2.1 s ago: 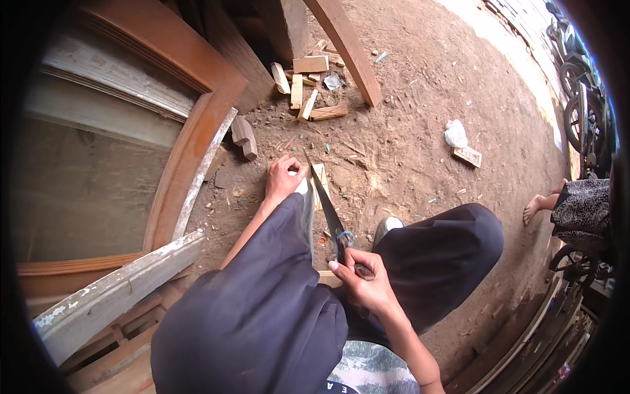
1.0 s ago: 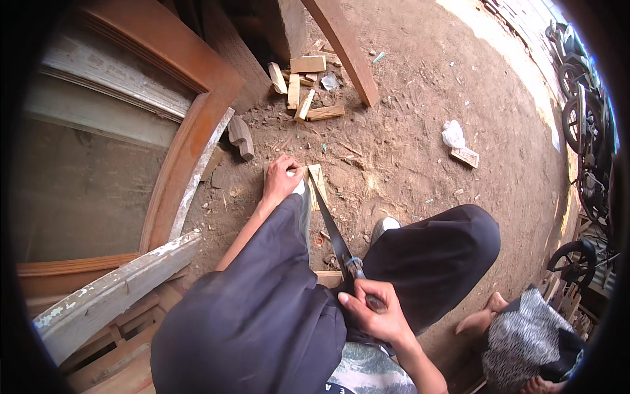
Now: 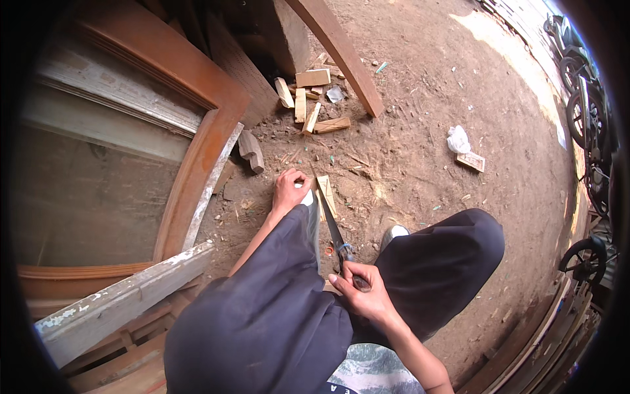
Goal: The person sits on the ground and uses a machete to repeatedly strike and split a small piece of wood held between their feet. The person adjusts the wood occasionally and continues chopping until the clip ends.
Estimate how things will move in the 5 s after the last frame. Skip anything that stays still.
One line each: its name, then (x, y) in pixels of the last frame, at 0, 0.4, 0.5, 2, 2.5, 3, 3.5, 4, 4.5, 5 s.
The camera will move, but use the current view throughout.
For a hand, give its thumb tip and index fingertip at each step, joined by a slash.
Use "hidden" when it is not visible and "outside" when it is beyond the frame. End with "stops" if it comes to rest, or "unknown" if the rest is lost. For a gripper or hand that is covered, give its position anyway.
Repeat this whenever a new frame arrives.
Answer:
hand saw with dark blade: (336, 234) (339, 231) (339, 249) (342, 234) (338, 232) (344, 265) (352, 259) (341, 246) (340, 230) (342, 237)
right hand: (330, 277)/(356, 288) (340, 279)/(365, 291) (339, 301)/(366, 312) (331, 269)/(358, 281) (328, 271)/(355, 285) (339, 317)/(367, 327) (354, 316)/(381, 328) (335, 288)/(364, 299) (337, 264)/(363, 277) (347, 273)/(381, 284)

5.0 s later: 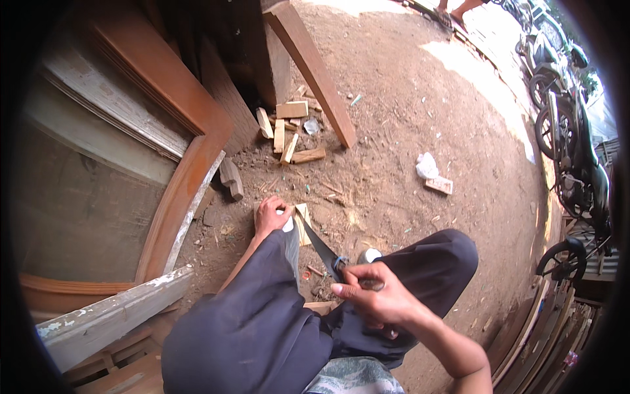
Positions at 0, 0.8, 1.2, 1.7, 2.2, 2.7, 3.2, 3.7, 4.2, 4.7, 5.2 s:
hand saw with dark blade: (328, 254) (327, 273) (328, 264) (331, 260) (404, 250) (442, 215) (448, 208) (429, 199) (417, 194) (415, 197) (412, 196)
small flat pale wood block: (302, 224) (312, 226) (312, 227) (318, 228) (363, 267) (361, 279) (379, 205) (318, 196) (315, 203) (306, 211) (313, 207)
left hand: (288, 208)/(284, 209) (291, 206)/(287, 208) (289, 205)/(285, 207) (291, 204)/(285, 208) (315, 239)/(321, 227) (331, 272)/(344, 264) (289, 199)/(297, 195) (274, 204)/(272, 189) (277, 213)/(287, 185) (288, 206)/(298, 196) (284, 205)/(292, 188)
right hand: (334, 286)/(365, 294) (323, 311)/(348, 321) (328, 299)/(352, 310) (334, 295)/(356, 305) (404, 307)/(423, 321) (449, 259)/(458, 282) (454, 247)/(463, 271) (438, 240)/(449, 262) (427, 237)/(443, 258) (431, 234)/(442, 253) (425, 233)/(439, 254)

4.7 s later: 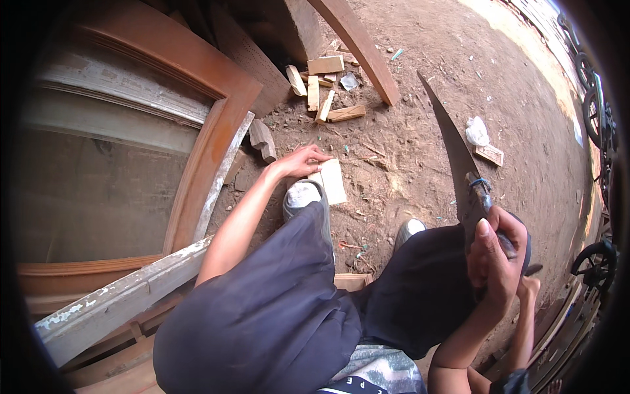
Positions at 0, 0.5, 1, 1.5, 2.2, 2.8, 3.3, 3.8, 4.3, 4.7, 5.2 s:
hand saw with dark blade: (464, 169) (460, 168) (463, 167) (461, 166) (457, 165) (377, 221) (374, 219) (400, 210) (376, 212) (373, 216) (370, 220)
small flat pale wood block: (328, 181) (335, 176) (338, 176) (331, 167) (331, 172) (325, 174) (322, 172) (318, 168) (308, 166) (309, 173) (314, 176)
left hand: (321, 171)/(332, 159) (317, 170)/(325, 150) (303, 180)/(318, 159) (309, 186)/(307, 144) (311, 176)/(316, 156) (308, 182)/(312, 166) (313, 178)/(321, 157) (300, 178)/(297, 165) (311, 179)/(305, 154) (318, 180)/(315, 167) (315, 176)/(312, 164)
right hand: (480, 219)/(490, 245) (473, 218)/(486, 246) (471, 217)/(487, 246) (471, 215)/(486, 243) (471, 214)/(485, 242) (371, 281)/(392, 300) (365, 276)/(392, 295) (390, 267)/(408, 288) (367, 265)/(392, 284) unknown

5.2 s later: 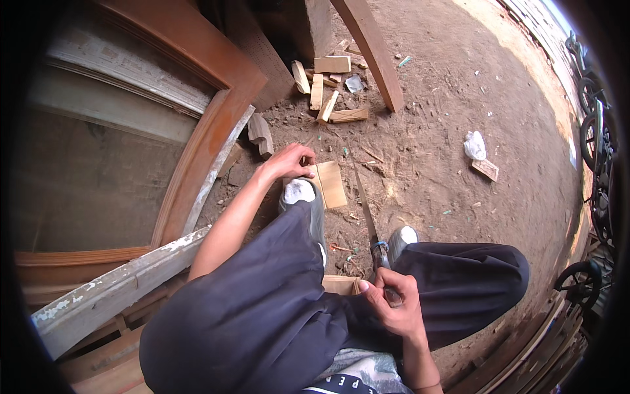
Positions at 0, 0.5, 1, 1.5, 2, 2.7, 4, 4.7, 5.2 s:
hand saw with dark blade: (372, 229) (357, 233) (336, 230) (329, 227) (334, 246) (340, 253) (351, 247) (388, 258) (388, 256)
left hand: (313, 176)/(311, 164) (313, 177)/(311, 167) (311, 168)/(308, 168) (311, 170)/(307, 170) (313, 168)/(309, 169) (314, 169)/(309, 169) (312, 167)/(307, 168) (315, 168)/(317, 160) (331, 168)/(334, 163)
right hand: (361, 282)/(383, 301) (347, 291)/(369, 307) (332, 283)/(353, 297) (330, 276)/(352, 295) (329, 306)/(351, 324) (331, 315)/(352, 332) (338, 309)/(363, 324) (365, 330)/(386, 348) (378, 322)/(402, 339)

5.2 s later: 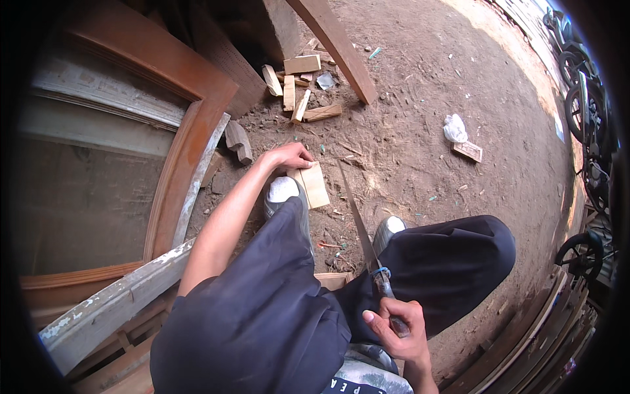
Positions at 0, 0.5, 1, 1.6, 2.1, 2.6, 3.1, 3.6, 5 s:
hand saw with dark blade: (367, 246) (370, 240) (368, 238) (333, 238) (322, 239) (323, 238) (315, 245) (342, 210) (351, 219)
left hand: (310, 167)/(313, 161) (311, 168)/(315, 161) (315, 173)/(319, 167) (293, 170)/(293, 165) (296, 172)/(295, 170) (296, 172)/(293, 172) (294, 174)/(291, 172) (293, 174)/(288, 173) (284, 183)/(282, 163)
right hand: (364, 314)/(392, 330) (365, 307)/(391, 323) (364, 301)/(391, 318) (328, 300)/(356, 315) (321, 293)/(345, 309) (324, 295)/(350, 309) (310, 295)/(333, 313) (336, 267)/(355, 286) (350, 279)/(370, 295)

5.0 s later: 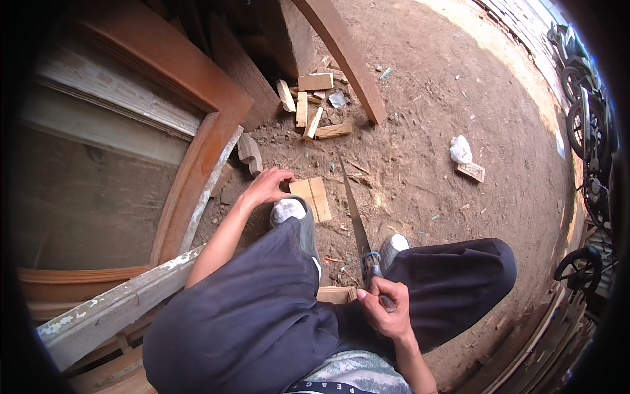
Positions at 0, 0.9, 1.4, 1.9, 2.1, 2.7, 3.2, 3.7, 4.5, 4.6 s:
hand saw with dark blade: (361, 236) (342, 264) (348, 268) (354, 251) (353, 253) (343, 266) (348, 273) (346, 272) (349, 269) (352, 263)
small flat pale wood block: (312, 198) (319, 200) (320, 202) (323, 203) (325, 204) (321, 204) (323, 211) (323, 212) (328, 210) (328, 210)
left hand: (294, 198)/(292, 179) (304, 186)/(305, 180) (308, 188)/(306, 183) (312, 189)/(310, 184) (314, 190)/(311, 185) (302, 191)/(302, 186) (303, 193)/(303, 193) (303, 193)/(300, 193) (315, 187)/(315, 186) (317, 187)/(317, 186)
right hand: (359, 293)/(377, 308) (348, 317)/(360, 297) (358, 327)/(367, 333) (381, 295)/(393, 311) (382, 300)/(395, 315) (355, 324)/(370, 340) (364, 335)/(379, 347) (362, 328)/(374, 344) (354, 325)/(373, 339) (360, 313)/(377, 326)

